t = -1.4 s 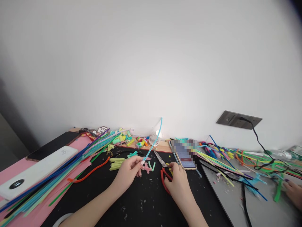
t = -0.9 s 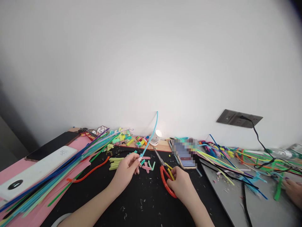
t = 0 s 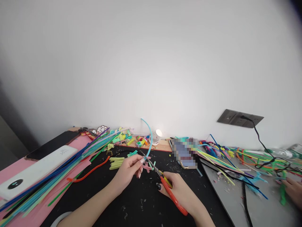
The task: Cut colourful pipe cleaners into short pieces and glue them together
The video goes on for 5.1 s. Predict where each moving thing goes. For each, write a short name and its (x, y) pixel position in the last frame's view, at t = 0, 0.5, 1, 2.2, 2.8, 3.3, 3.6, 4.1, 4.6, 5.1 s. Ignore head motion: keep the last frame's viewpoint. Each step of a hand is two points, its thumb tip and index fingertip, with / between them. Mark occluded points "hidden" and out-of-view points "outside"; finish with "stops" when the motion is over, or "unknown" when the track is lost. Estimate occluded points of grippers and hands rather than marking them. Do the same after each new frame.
scissors with red and yellow handles: (161, 177) (162, 178) (162, 177) (163, 181) (168, 168) (165, 167) (167, 166) (162, 180) (164, 166) (163, 167)
long light blue pipe cleaner: (151, 138) (155, 139) (156, 139) (156, 142) (154, 156) (154, 156) (153, 154) (145, 161) (138, 158) (152, 170)
left hand: (146, 158)/(144, 165) (146, 160)/(146, 166) (146, 160)/(146, 166) (148, 163)/(145, 171) (139, 158)/(142, 157) (139, 158)/(141, 160) (139, 157)/(140, 159) (150, 166)/(151, 167) (143, 157)/(147, 160) (152, 178)/(161, 173)
right hand: (160, 186)/(169, 189) (159, 186)/(170, 189) (160, 185)/(170, 190) (171, 195)/(176, 198) (168, 173)/(176, 179) (168, 175)/(167, 177) (165, 171)/(164, 172) (155, 186)/(154, 184) (167, 172)/(168, 169) (158, 177)/(151, 163)

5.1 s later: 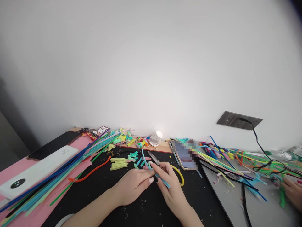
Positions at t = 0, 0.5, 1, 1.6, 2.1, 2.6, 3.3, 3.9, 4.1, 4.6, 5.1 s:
long light blue pipe cleaner: (152, 170) (171, 157) (170, 158) (171, 175) (186, 153) (177, 183) (173, 182) (172, 181) stops
short yellow-green pipe cleaner piece: hidden hidden (127, 152) (133, 157) (145, 170) (147, 170) (148, 170) (145, 167) (145, 166) (144, 166) (144, 164)
left hand: (153, 178)/(162, 174) (128, 156)/(125, 156) (127, 152)/(124, 156) (137, 150)/(135, 155) (148, 162)/(147, 169) (148, 163)/(152, 167) (148, 163)/(150, 169) (153, 170)/(153, 178) (153, 170)/(153, 177) (150, 164)/(152, 169) (152, 169)/(153, 168)
right hand: (159, 178)/(152, 164) (184, 162)/(176, 158) (183, 163)/(175, 159) (175, 162)/(172, 160) (170, 166)/(166, 159) (160, 170)/(155, 165) (154, 175)/(151, 171) (153, 176)/(153, 179) (152, 176)/(152, 180) (153, 174)/(155, 181) (152, 174)/(156, 182)

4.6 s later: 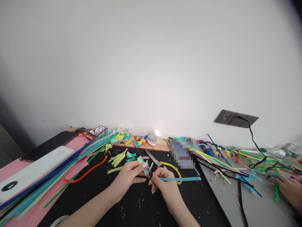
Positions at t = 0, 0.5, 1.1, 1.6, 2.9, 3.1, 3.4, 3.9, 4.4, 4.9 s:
long light blue pipe cleaner: (168, 180) (168, 180) (167, 180) (166, 180) (153, 184) (156, 183) (162, 172) stops
short yellow-green pipe cleaner piece: (142, 165) (141, 163) (141, 163) (141, 163) (148, 191) (149, 185) (141, 165) stops
left hand: (147, 163)/(149, 169) (149, 168)/(150, 168) (149, 169)/(150, 170) (149, 168)/(149, 172) (150, 213)/(154, 178) (151, 201)/(153, 172) (145, 169)/(141, 161) (149, 180)/(145, 187) (150, 182)/(146, 188) (150, 179)/(147, 190)
right hand: (150, 173)/(153, 181) (149, 173)/(154, 181) (149, 174)/(154, 182) (148, 174)/(152, 182) (150, 176)/(156, 192) (154, 172)/(159, 185) (163, 164)/(167, 177) (159, 167)/(160, 180) (158, 168)/(159, 181) (159, 168)/(162, 179)

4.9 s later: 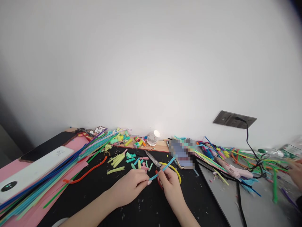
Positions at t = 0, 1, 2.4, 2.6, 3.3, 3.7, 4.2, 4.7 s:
long light blue pipe cleaner: (159, 172) (156, 171) (149, 170) (149, 169) (148, 170) (146, 167) (143, 165) (141, 163)
left hand: (149, 179)/(147, 190) (150, 174)/(145, 178) (144, 162)/(144, 162) (146, 164)/(146, 163) (145, 163)/(144, 164) (143, 160)/(144, 159) (148, 168)/(149, 173) (148, 167)/(146, 174)
right hand: (158, 169)/(161, 180) (159, 169)/(160, 174) (155, 171)/(157, 179) (156, 170)/(157, 179) (156, 169)/(158, 178) (155, 170)/(153, 178) (150, 173)/(151, 182) (150, 173)/(151, 182)

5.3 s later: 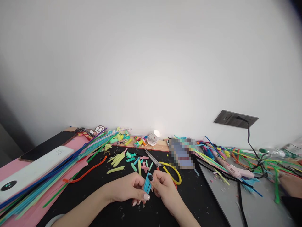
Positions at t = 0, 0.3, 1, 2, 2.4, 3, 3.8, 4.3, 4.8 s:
scissors with red and yellow handles: (160, 166) (160, 166) (160, 166) (160, 166) (160, 166) (160, 166) (160, 167) (162, 163) (155, 175)
long light blue pipe cleaner: (148, 183) (146, 193) (151, 172) (151, 173) (151, 173) (147, 174) (139, 159) (135, 153) (134, 151)
left hand: (150, 199)/(145, 202) (147, 209)/(141, 212) (150, 176)/(145, 182) (149, 177)/(147, 184) (148, 176)/(146, 186) (147, 172)/(144, 170) (142, 158)/(136, 165) (137, 153)/(133, 160) (136, 153)/(135, 157)
right hand: (150, 176)/(154, 188) (147, 183)/(153, 193) (159, 168)/(162, 180) (158, 168)/(160, 180) (158, 168)/(160, 180) (153, 173)/(157, 183) (167, 177)/(165, 167) (166, 175)/(167, 166) (154, 175)/(158, 181)

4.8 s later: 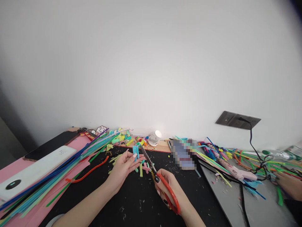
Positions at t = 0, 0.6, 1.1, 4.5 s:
scissors with red and yellow handles: (157, 176) (157, 178) (158, 177) (165, 167)
long light blue pipe cleaner: (136, 152) (137, 151) (139, 151) (144, 156)
left hand: (138, 153)/(136, 158) (138, 154)/(137, 157) (140, 155)/(137, 160) (143, 159)/(145, 158)
right hand: (155, 176)/(160, 182) (164, 177)/(154, 192) (163, 176)/(154, 193) (160, 168)/(161, 178)

